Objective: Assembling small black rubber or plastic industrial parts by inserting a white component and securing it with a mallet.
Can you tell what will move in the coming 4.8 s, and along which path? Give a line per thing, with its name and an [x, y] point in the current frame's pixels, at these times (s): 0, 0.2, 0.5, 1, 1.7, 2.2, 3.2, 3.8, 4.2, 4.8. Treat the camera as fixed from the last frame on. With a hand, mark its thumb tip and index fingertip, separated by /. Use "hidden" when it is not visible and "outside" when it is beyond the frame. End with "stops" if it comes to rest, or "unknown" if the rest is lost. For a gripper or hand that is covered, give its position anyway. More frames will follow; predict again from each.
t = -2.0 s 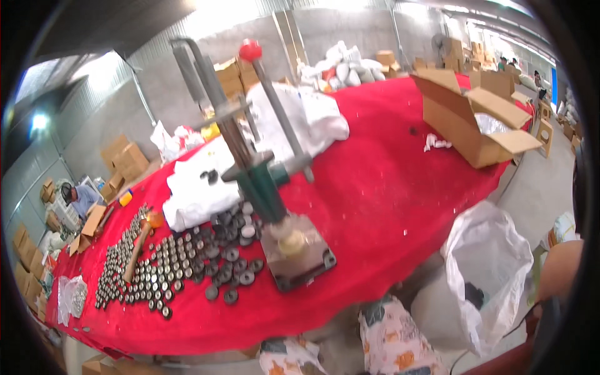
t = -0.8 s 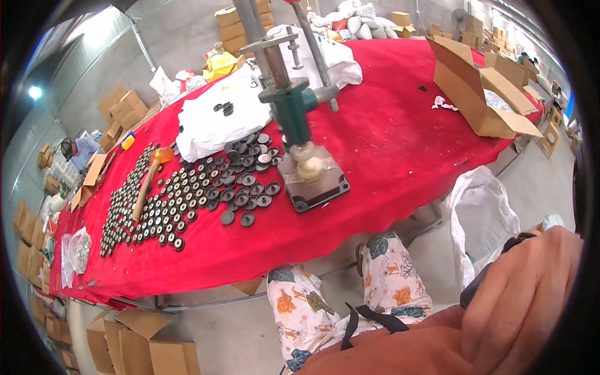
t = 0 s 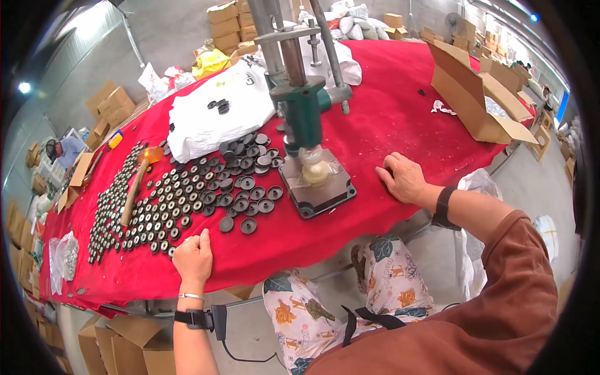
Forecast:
left hand: [205, 232]/[203, 251] [203, 232]/[200, 252] [210, 233]/[203, 253] [207, 241]/[200, 261] [201, 233]/[200, 252] [196, 226]/[200, 247] [346, 325]/[342, 327] [307, 321]/[310, 320] [279, 316]/[283, 315] [253, 317]/[258, 312]
right hand: [379, 170]/[388, 170] [379, 174]/[388, 172] [381, 179]/[382, 171] [381, 185]/[377, 172] [379, 177]/[378, 170] [383, 173]/[383, 167] [378, 182]/[380, 170] [411, 204]/[402, 189] [409, 205]/[404, 184] [396, 184]/[390, 171]

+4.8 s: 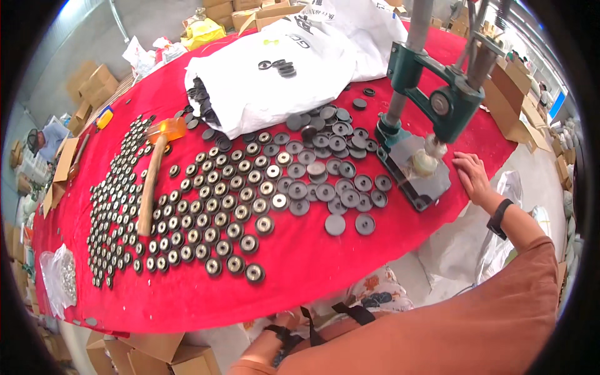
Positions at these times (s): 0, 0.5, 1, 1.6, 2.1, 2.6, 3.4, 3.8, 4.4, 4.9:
white sack of black caps: [270, 79] [270, 79] [270, 79] [270, 79] [270, 79] [262, 76] [246, 79] stops
small cluster of black plastic caps: [280, 67] [280, 67] [280, 67] [280, 67] [280, 67] [280, 67] [269, 64] [282, 90] hidden hidden
left hand: [313, 313]/[315, 307] [206, 297]/[204, 308] [259, 272]/[248, 261] [354, 282]/[347, 277] [368, 301]/[353, 296] [361, 304]/[361, 296] [359, 299]/[361, 295] [362, 297]/[360, 290] [358, 295]/[354, 291] [355, 297]/[362, 291]
right hand: [461, 175]/[456, 162] [457, 165]/[453, 156] [457, 164]/[455, 154] [464, 167]/[462, 161] [347, 173]/[337, 148] [268, 121]/[244, 109] [257, 71]/[258, 57] [282, 96]/[284, 91] [254, 134]/[253, 132] [235, 140]/[228, 128]

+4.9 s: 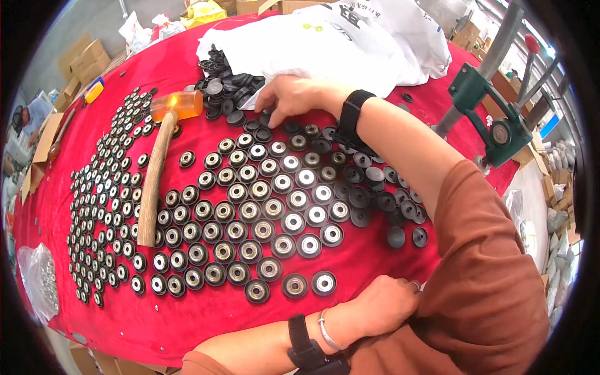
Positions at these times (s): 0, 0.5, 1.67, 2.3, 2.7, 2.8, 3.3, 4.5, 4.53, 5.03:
handful of black plastic caps: [265, 118] [279, 105] [281, 110] [287, 101] [281, 102] [283, 107] [357, 114] hidden hidden hidden
right hand: [271, 126]/[260, 110] [284, 102]/[274, 99] [263, 101]/[264, 109] [269, 89]/[271, 105] [274, 121]/[280, 113] [272, 127]/[276, 112] [360, 139]/[356, 114] [260, 135]/[262, 118] [260, 137]/[262, 120] [258, 133]/[256, 122]

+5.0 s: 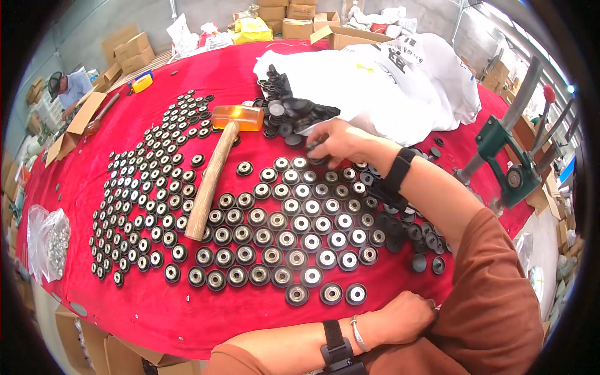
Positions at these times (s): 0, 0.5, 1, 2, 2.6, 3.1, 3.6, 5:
handful of black plastic wheels: [318, 153] [331, 190] [444, 341] hidden hidden hidden hidden hidden
black wheel with metal bearing: [355, 294] [355, 294] [355, 294] [355, 294] [355, 294] [351, 291] [383, 272] [391, 268]
round black plastic cap: [419, 263] [419, 263] [419, 263] [419, 263] [419, 263] [417, 247] [390, 248] [418, 259]
left hand: [416, 326]/[422, 319] [423, 322]/[424, 316] [401, 272]/[434, 284] outside [194, 366]/[200, 356] [351, 303]/[352, 286] [382, 282]/[386, 271] [373, 270]/[378, 256]
right hand: [310, 158]/[308, 148] [322, 182]/[314, 175] [438, 322]/[436, 309] [395, 354]/[390, 342] [438, 295]/[440, 291] [408, 258]/[416, 245] [386, 260]/[389, 240] [412, 267]/[413, 251]

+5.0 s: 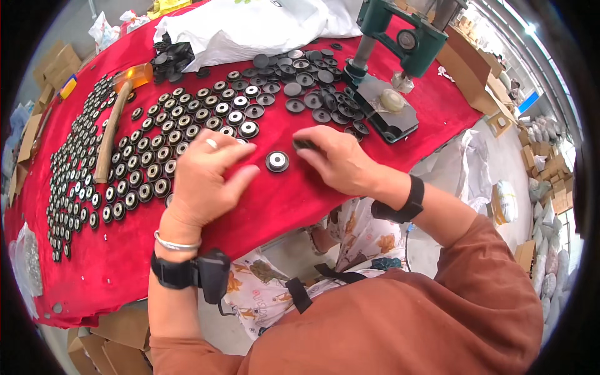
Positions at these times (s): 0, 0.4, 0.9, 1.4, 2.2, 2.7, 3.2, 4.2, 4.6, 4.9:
wooden-handled mallet with orange head: [114, 114] [114, 114] [116, 110] [122, 101] [327, 126] [322, 148] [304, 120] [322, 122] [255, 169] [234, 196]
left hand: [244, 161]/[242, 143] [269, 181]/[275, 157] [109, 173]/[94, 165] [127, 106]/[125, 120] [335, 276]/[329, 265] unknown
right hand: [302, 156]/[298, 138] [297, 156]/[295, 141] [295, 151]/[298, 137] [293, 148]/[296, 134] [326, 139]/[321, 101] [312, 169]/[296, 127] [277, 142]/[261, 104] [312, 149]/[301, 122] [258, 208]/[243, 155] [234, 215]/[219, 167]

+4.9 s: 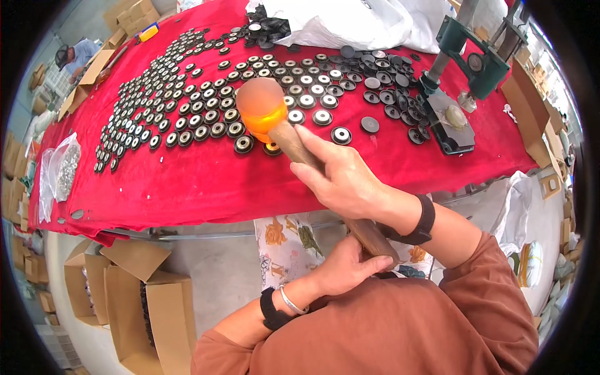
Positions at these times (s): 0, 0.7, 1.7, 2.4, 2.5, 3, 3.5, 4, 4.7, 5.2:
wooden-handled mallet with orange head: [300, 155] [290, 115] [158, 129] [170, 131] [167, 133] [172, 124] [171, 112] [150, 96] [321, 58] [290, 66]
left hand: [389, 260]/[389, 238] [377, 236]/[373, 205] [182, 217]/[179, 207] [173, 211]/[186, 198] [180, 215]/[189, 203] [173, 208]/[186, 195] [174, 194]/[177, 184] [153, 143]/[148, 141] [337, 191]/[320, 180] [330, 225]/[311, 209]
right hand: [299, 165]/[298, 121] [285, 129]/[284, 100] [377, 147]/[372, 138] [364, 166]/[364, 156] [363, 167]/[362, 157] [362, 168]/[362, 159] [361, 169]/[362, 160] [360, 172]/[361, 162] [305, 69]/[309, 55] [289, 75]/[280, 46]

